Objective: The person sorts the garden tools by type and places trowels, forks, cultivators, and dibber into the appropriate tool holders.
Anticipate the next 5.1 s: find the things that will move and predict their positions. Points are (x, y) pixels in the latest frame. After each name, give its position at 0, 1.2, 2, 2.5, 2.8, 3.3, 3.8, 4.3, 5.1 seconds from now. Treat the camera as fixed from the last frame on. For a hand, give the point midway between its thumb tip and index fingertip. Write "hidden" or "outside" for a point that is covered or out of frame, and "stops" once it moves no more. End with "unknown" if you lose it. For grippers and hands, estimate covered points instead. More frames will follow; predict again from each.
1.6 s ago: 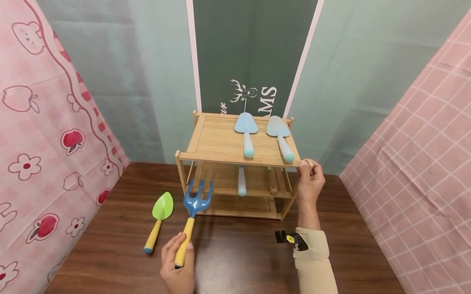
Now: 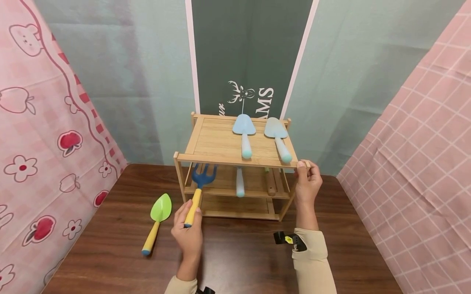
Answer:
blue garden fork with yellow handle: (199, 189) (200, 175) (204, 173) stops
left hand: (198, 208) (202, 188) (205, 184) (205, 190) (208, 192) (209, 193) (208, 194) (208, 197) (213, 225)

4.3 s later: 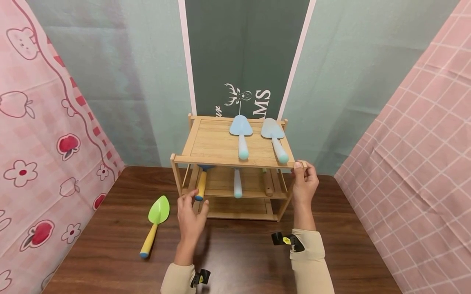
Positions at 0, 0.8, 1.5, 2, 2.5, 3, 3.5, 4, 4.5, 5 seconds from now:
left hand: (206, 198) (211, 226) (195, 229) (183, 234) (176, 237) (168, 242) (160, 245) (151, 245) stops

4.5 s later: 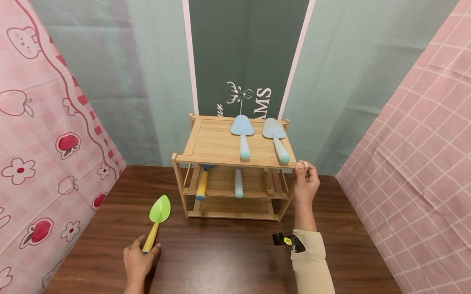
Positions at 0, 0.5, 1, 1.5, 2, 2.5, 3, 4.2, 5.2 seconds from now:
green trowel with yellow handle: (156, 224) (156, 223) (156, 225) (154, 225) (149, 223) (149, 221) (148, 217) (147, 194) (155, 175)
left hand: (151, 244) (152, 245) (149, 245) (147, 241) (142, 239) (141, 237) (139, 235) (137, 216) (146, 199)

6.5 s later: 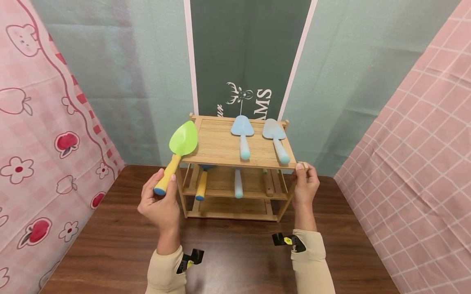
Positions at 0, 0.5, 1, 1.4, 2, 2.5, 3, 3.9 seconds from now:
green trowel with yellow handle: (177, 157) (185, 152) (191, 143) (193, 139) (197, 136) (197, 137) (197, 138) (201, 137)
left hand: (169, 175) (178, 168) (185, 156) (189, 149) (194, 142) (195, 139) (195, 140) (205, 148)

